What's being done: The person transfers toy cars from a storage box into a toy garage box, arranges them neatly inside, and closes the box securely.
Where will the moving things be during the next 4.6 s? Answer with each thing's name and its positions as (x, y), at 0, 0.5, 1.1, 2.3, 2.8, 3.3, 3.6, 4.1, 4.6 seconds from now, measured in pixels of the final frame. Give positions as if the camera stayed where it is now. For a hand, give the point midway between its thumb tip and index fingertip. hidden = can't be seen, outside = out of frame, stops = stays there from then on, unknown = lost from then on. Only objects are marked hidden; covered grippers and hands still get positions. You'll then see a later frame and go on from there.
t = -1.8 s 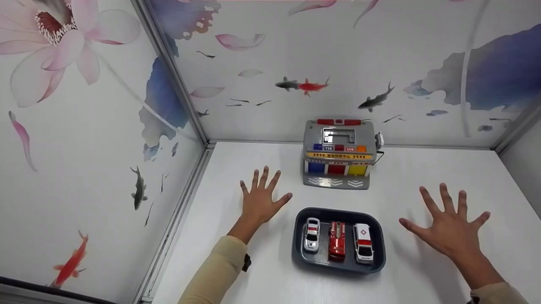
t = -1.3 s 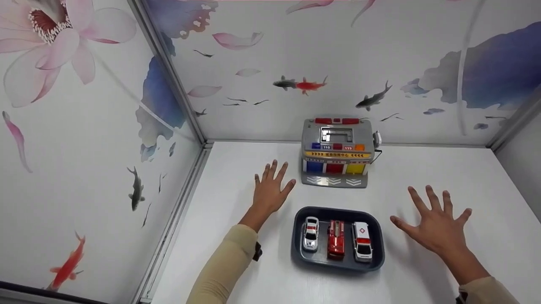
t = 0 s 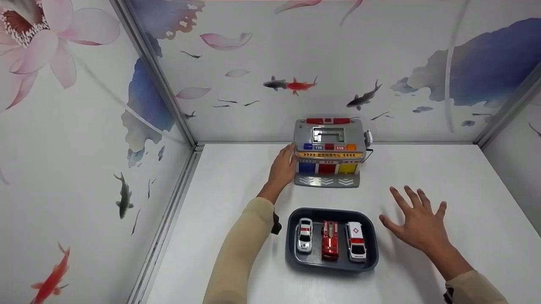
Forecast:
right hand: (388, 203) (384, 202) (378, 189) (360, 160) (356, 156) (356, 154) (359, 154) (362, 156) (362, 158)

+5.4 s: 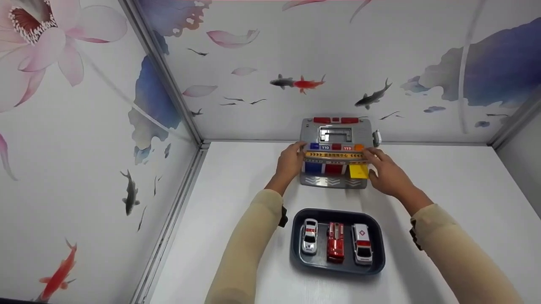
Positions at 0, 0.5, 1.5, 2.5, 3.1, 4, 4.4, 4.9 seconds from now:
white toy ambulance: (362, 243) (362, 243) (362, 243) (361, 244) (361, 237) (371, 207) (376, 203) (378, 196)
right hand: (368, 162) (369, 177) (354, 218) (357, 249) (354, 242) (364, 212) (370, 206) (371, 200)

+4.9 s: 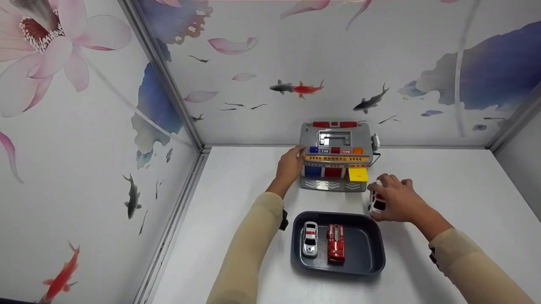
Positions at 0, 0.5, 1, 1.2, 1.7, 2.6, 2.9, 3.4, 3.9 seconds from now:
white toy ambulance: (377, 199) (373, 201) (364, 201) (361, 200) (357, 198) (354, 195) (353, 190) stops
right hand: (370, 203) (367, 204) (359, 204) (358, 203) (353, 200) (355, 201) (356, 196) (359, 194) (358, 198)

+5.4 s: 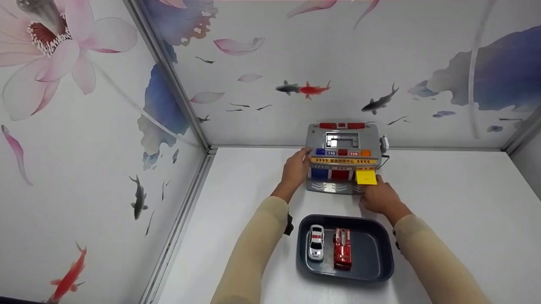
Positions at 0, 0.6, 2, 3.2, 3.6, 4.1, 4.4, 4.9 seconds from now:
right hand: (367, 189) (367, 186) (367, 176) (364, 169) (364, 168) (364, 168) (366, 168) (361, 170)

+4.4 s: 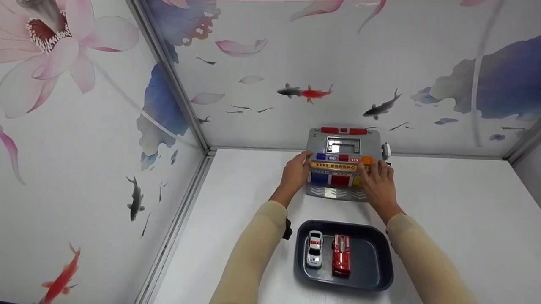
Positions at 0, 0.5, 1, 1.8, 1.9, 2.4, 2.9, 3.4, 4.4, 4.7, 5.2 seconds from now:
right hand: (366, 174) (361, 176) (352, 177) (344, 174) (345, 174) (341, 178) (346, 177) (349, 194) (341, 235) (337, 246) (335, 255)

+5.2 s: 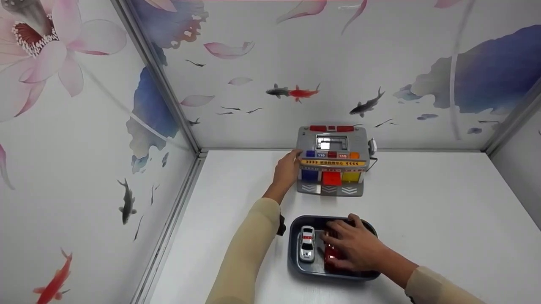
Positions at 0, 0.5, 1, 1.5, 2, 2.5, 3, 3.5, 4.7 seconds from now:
red toy fire truck: (331, 249) (332, 249) (333, 248) (335, 241) (338, 230) (344, 216) (350, 205) (353, 199) (340, 203)
right hand: (327, 248) (325, 255) (326, 254) (328, 247) (332, 236) (336, 221) (342, 209) (346, 201) (335, 204)

